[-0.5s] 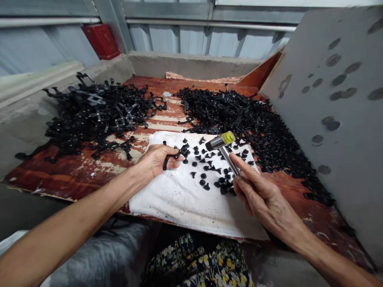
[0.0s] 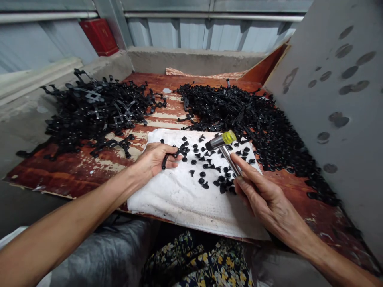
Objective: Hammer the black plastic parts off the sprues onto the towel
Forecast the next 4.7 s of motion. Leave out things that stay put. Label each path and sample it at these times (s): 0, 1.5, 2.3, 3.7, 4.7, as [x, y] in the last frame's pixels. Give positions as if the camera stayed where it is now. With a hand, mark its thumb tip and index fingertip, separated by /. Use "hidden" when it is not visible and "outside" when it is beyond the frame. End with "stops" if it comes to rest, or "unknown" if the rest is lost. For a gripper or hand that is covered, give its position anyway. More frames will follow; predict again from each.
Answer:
small mallet with yellow head: hidden [219, 153] [195, 152] [224, 146] [227, 152]
left hand: [177, 150]/[176, 148] [177, 152]/[176, 148] [177, 152]/[173, 148] [179, 152]/[176, 157] [183, 151]/[180, 158]

